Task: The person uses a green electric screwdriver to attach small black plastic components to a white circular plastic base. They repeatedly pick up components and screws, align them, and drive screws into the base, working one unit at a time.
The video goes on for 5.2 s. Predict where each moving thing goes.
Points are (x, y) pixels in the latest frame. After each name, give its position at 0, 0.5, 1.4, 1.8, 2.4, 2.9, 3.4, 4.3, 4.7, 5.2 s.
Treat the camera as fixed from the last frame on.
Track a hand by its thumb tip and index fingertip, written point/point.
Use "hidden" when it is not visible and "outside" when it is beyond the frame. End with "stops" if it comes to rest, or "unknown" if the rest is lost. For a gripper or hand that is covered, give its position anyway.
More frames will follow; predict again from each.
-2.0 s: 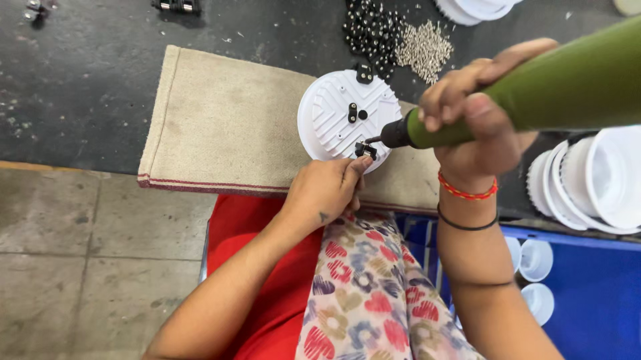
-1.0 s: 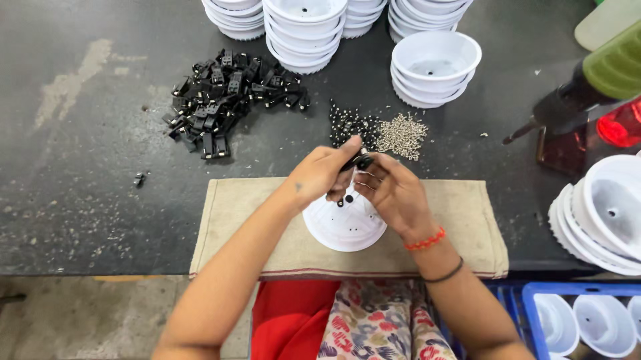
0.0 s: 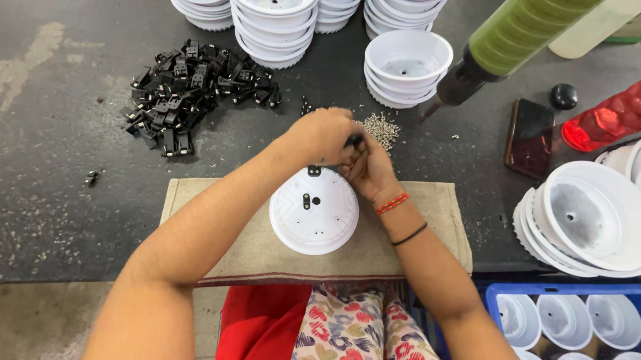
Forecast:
black plastic spring clip: (355, 141) (348, 133) (347, 146) (340, 144) (336, 144) (331, 141) (340, 143) (323, 128) (337, 144) (338, 145)
left hand: (347, 151)/(357, 135) (341, 140)/(347, 128) (344, 149)/(343, 136) (337, 145)/(338, 132) (333, 140)/(331, 132) (330, 132)/(322, 134) (340, 143)/(332, 141) (325, 127)/(317, 132) (335, 141)/(322, 143) (338, 139)/(325, 142)
right hand: (365, 120)/(350, 132) (357, 132)/(353, 130) (357, 148)/(345, 142) (356, 144)/(344, 148) (357, 149)/(348, 148) (349, 151)/(354, 146) (350, 152)/(350, 149) (372, 144)/(378, 142) (344, 155)/(349, 145) (344, 153)/(349, 143)

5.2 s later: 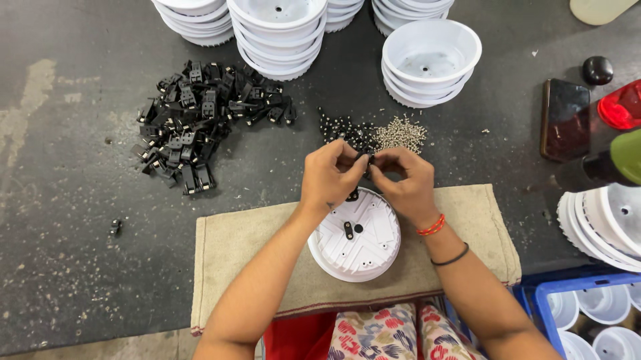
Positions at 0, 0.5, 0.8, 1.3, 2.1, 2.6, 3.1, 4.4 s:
black plastic spring clip: (367, 160) (370, 163) (340, 139) (338, 138) (397, 149) (403, 136) (413, 203) (450, 207)
left hand: (367, 155)/(353, 159) (370, 160)/(357, 161) (342, 137)/(333, 144) (341, 136)/(342, 128) (357, 146)/(355, 137) outside outside/(354, 352) (371, 316)/(371, 313)
right hand: (373, 168)/(377, 156) (375, 167)/(381, 165) (395, 155)/(400, 154) (381, 159)/(390, 151) (382, 148)/(385, 140) (413, 126)/(399, 130) (421, 192)/(409, 189) (461, 210)/(438, 189)

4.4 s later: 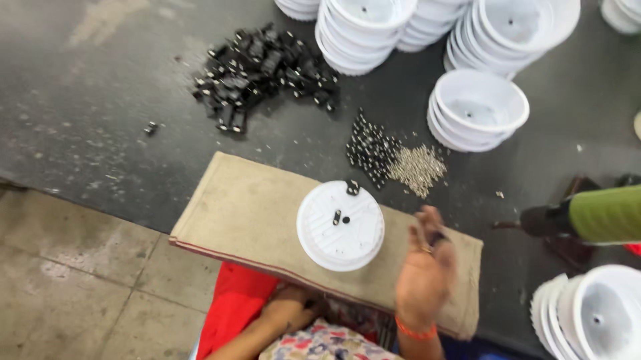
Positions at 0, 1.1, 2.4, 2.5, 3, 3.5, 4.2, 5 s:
black plastic spring clip: (435, 239) (358, 222) (248, 342) outside outside outside (229, 347) (226, 348)
left hand: (323, 310)/(323, 309) (312, 316)/(315, 309) (315, 340)/(324, 332) (318, 345)/(319, 333) (306, 340)/(302, 334) (314, 349)/(313, 338) (305, 337)/(306, 330) (302, 342)/(305, 332)
right hand: (443, 245)/(431, 219) (355, 234)/(360, 212) (234, 356)/(236, 342) outside outside outside (218, 359)/(226, 359) (214, 358)/(221, 353)

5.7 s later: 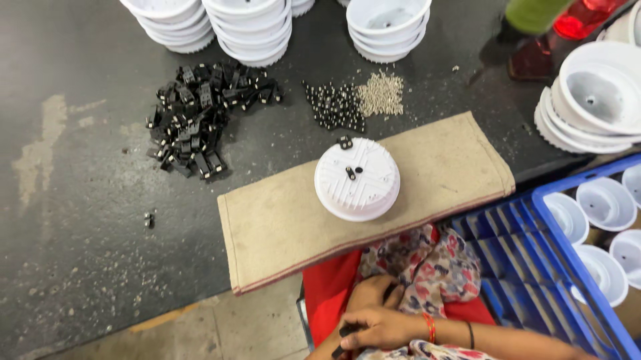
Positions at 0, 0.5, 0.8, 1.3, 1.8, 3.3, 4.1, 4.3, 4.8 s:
black plastic spring clip: (347, 334) (342, 330) (347, 333) (333, 318) hidden (388, 179) (421, 158) (425, 171) (438, 214)
left hand: (401, 291)/(396, 283) (396, 288)/(391, 282) (402, 292)/(396, 284) (385, 293)/(382, 286) (380, 287)/(376, 282) (372, 206)/(326, 159) (375, 206)/(331, 159) stops
right hand: (345, 344)/(346, 344) (341, 341)/(342, 343) (347, 340)/(349, 342) (326, 329)/(323, 330) (350, 322)/(342, 318) (381, 182)/(381, 177) (414, 157)/(411, 150) (525, 142)/(522, 124) (420, 209)/(429, 195)

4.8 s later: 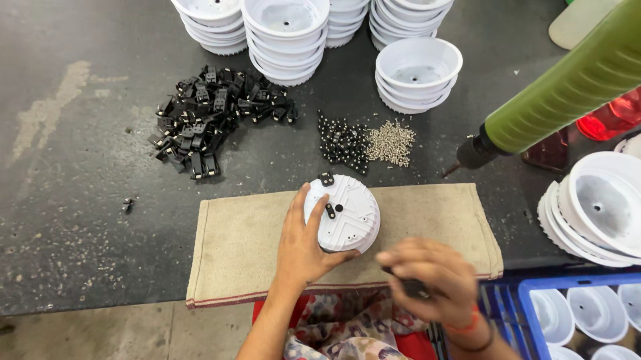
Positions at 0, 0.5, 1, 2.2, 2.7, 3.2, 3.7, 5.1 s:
black plastic spring clip: (411, 286) (392, 231) (392, 231) (355, 250) (354, 260) (350, 278) (354, 283) (353, 238)
left hand: (356, 254)/(324, 194) (356, 253)/(324, 195) (354, 255)/(321, 195) (350, 260)/(327, 220) (356, 267)/(340, 236) (364, 289)/(354, 268) (360, 300)/(357, 280) (358, 249)/(350, 228)
right hand: (395, 274)/(406, 264) (374, 231)/(385, 231) (374, 231)/(384, 229) (347, 256)/(344, 239) (340, 266)/(342, 227) (350, 282)/(332, 250) (358, 301)/(349, 258) (356, 258)/(364, 254)

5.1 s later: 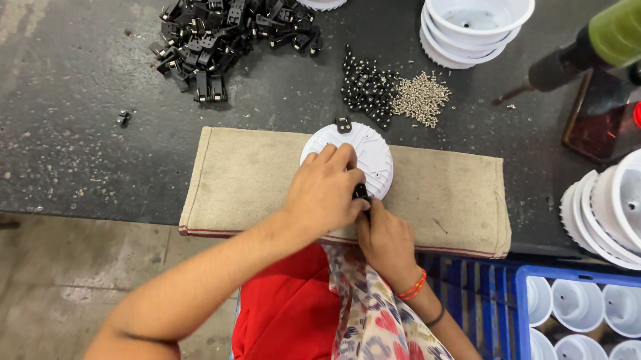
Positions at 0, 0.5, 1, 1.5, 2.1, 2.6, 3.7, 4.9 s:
black plastic spring clip: (361, 194) (362, 205) (359, 210) (358, 199) stops
small silver screw: hidden hidden hidden hidden (434, 124) (401, 163) (363, 195) (363, 195)
left hand: (364, 206)/(360, 183) (366, 210)/(340, 218) (357, 216)/(348, 232) (357, 209)/(356, 228) stops
right hand: (359, 214)/(368, 212) (361, 231)/(371, 230) (354, 241)/(364, 235) (455, 145)/(451, 141) (438, 125)/(439, 118) (410, 168)/(410, 160) (432, 155)/(423, 144) (419, 136)/(418, 131)

